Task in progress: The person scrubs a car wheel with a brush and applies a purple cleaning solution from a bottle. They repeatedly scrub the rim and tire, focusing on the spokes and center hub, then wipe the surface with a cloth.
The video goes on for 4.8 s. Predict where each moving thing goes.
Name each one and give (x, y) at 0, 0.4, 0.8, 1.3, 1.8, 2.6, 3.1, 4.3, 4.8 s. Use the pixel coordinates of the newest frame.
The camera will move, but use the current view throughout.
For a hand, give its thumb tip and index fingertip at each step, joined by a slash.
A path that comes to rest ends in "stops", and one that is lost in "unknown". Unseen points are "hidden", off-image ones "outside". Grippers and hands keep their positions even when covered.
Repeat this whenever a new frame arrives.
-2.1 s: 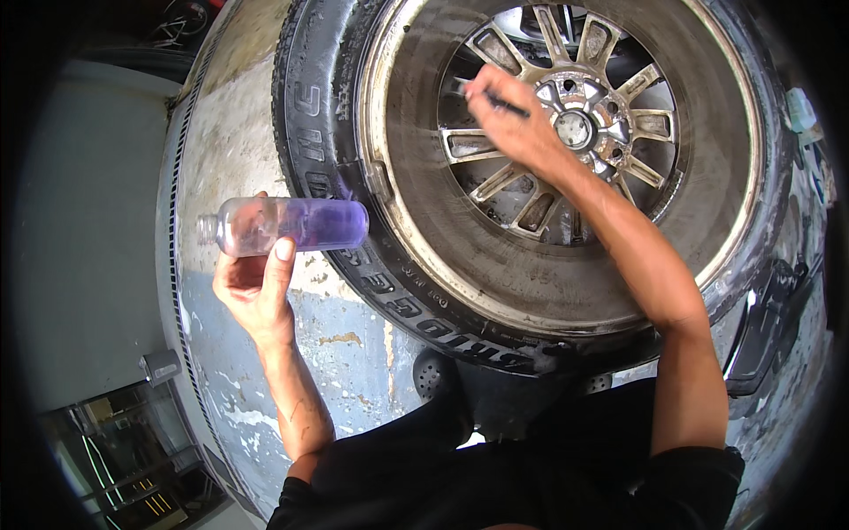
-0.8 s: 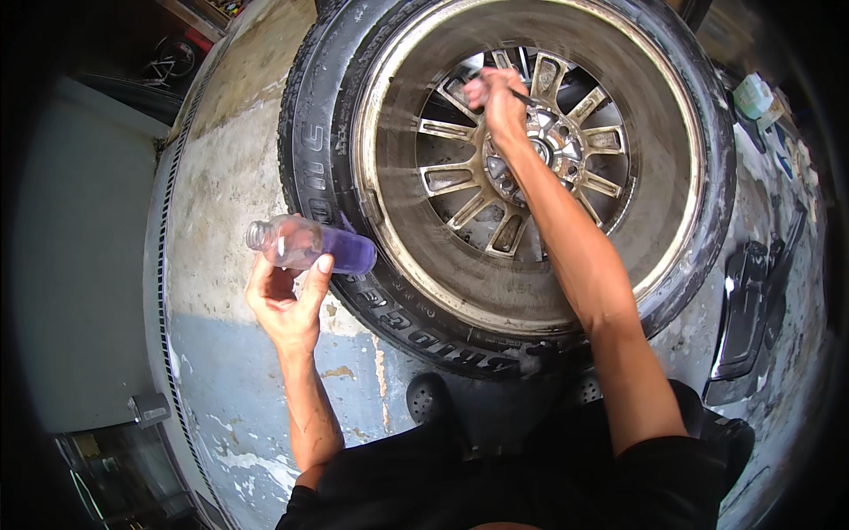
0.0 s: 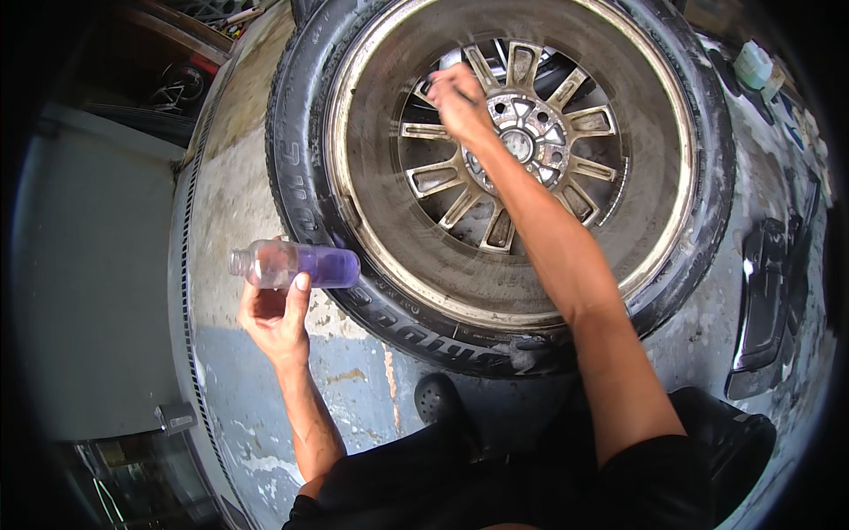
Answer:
clear bottle of purple cleaner: (296, 265) (303, 263) (298, 258) (302, 261) (305, 258) (307, 250) (302, 255) (286, 262) (296, 245)
black detailing brush: (454, 87) (452, 92) (462, 87) (482, 76) (488, 62) (519, 62) (491, 71) (550, 66) (586, 31)
left hand: (302, 275)/(277, 246) (309, 273)/(284, 243) (302, 270)/(277, 240) (299, 278)/(271, 251) (298, 278)/(269, 249) (302, 269)/(271, 241) (300, 272)/(269, 245) (279, 281)/(249, 257) (287, 267)/(261, 241)
right hand: (438, 82)/(432, 84) (440, 84)/(435, 83) (441, 80)/(438, 81) (443, 88)/(450, 96) (452, 87)/(463, 93) (499, 68)/(492, 60) (468, 72)/(468, 61) (533, 71)/(533, 59) (558, 37)/(555, 41)

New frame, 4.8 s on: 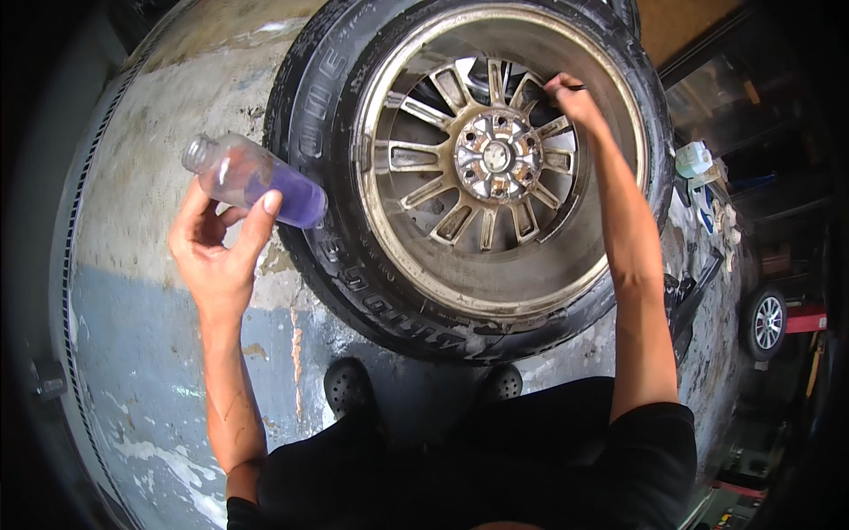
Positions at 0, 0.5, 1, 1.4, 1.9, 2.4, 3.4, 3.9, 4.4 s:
clear bottle of purple cleaner: (255, 180) (289, 182) (532, 265) (604, 360) (547, 371) stops
black detailing brush: (562, 87) (533, 92) (685, 281) (632, 329) (579, 369) stops
soapy gray cloth: hidden hidden hidden hidden hidden hidden (784, 258) (607, 107) (557, 78)
left hand: (270, 194)/(241, 151) (310, 202)/(287, 150) (556, 316)/(579, 277) (602, 382)/(611, 357) (544, 377)/(555, 358) (543, 379)/(554, 360) (670, 275)/(664, 233) (552, 144)/(566, 142) outside
right hand: (550, 86)/(545, 88) (527, 94)/(523, 95) (718, 321)/(709, 313) (659, 413)/(656, 412) (592, 385)/(592, 383) (577, 383)/(573, 385) (816, 239)/(813, 223) (595, 136)/(601, 117) (566, 112)/(541, 87)

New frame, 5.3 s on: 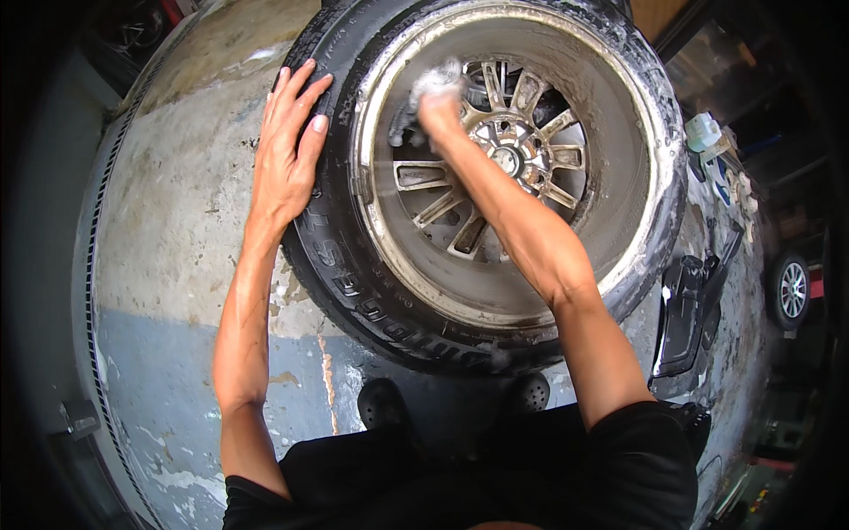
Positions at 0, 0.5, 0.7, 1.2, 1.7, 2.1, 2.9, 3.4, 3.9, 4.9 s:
soapy gray cloth: (427, 95) (525, 69) (535, 67) (463, 94) (459, 88) (501, 80) (505, 99) (540, 93) (519, 100) (565, 135)
right hand: (434, 72)/(443, 70) (548, 57)/(540, 54) (523, 47)/(510, 47) (457, 102)/(456, 81) (444, 93)/(456, 89) (494, 91)/(501, 81) (500, 98)/(507, 91) (525, 84)/(527, 81) (520, 102)/(530, 101) (563, 149)/(557, 144)

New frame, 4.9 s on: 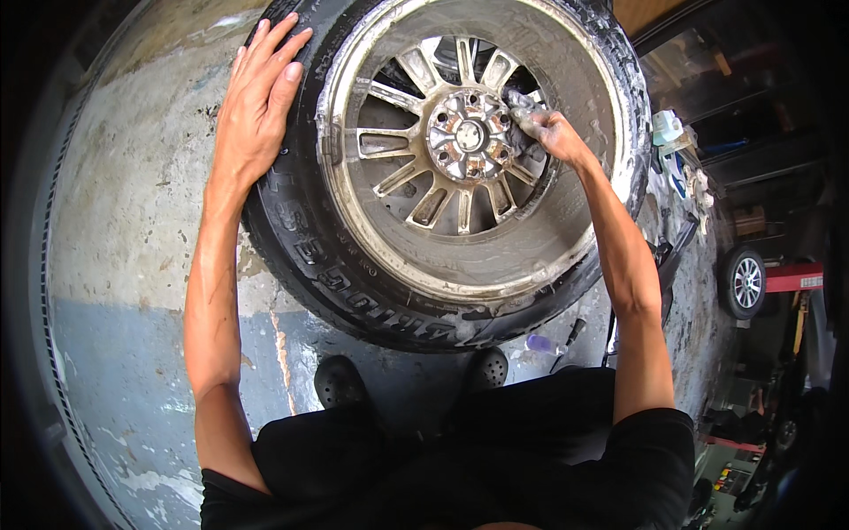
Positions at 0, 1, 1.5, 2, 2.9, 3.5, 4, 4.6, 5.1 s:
soapy gray cloth: (528, 117) (531, 124) (527, 130) (531, 138) (517, 189) (511, 185) (474, 198) (416, 130) (419, 159)
left hand: (298, 68)/(309, 31) (303, 65)/(302, 33) (276, 66)/(288, 41) (283, 57)/(296, 33) (284, 67)/(295, 38) (292, 59)/(301, 32) (287, 56)/(297, 32) (291, 61)/(299, 34) (302, 65)/(304, 36)
right hand: (525, 130)/(519, 124) (524, 158)/(532, 139) (527, 156)/(530, 147) (521, 164)/(524, 162) (514, 203)/(516, 200) (502, 184)/(495, 186) (440, 212)/(446, 210) (425, 181)/(417, 166) (440, 172)/(430, 160)

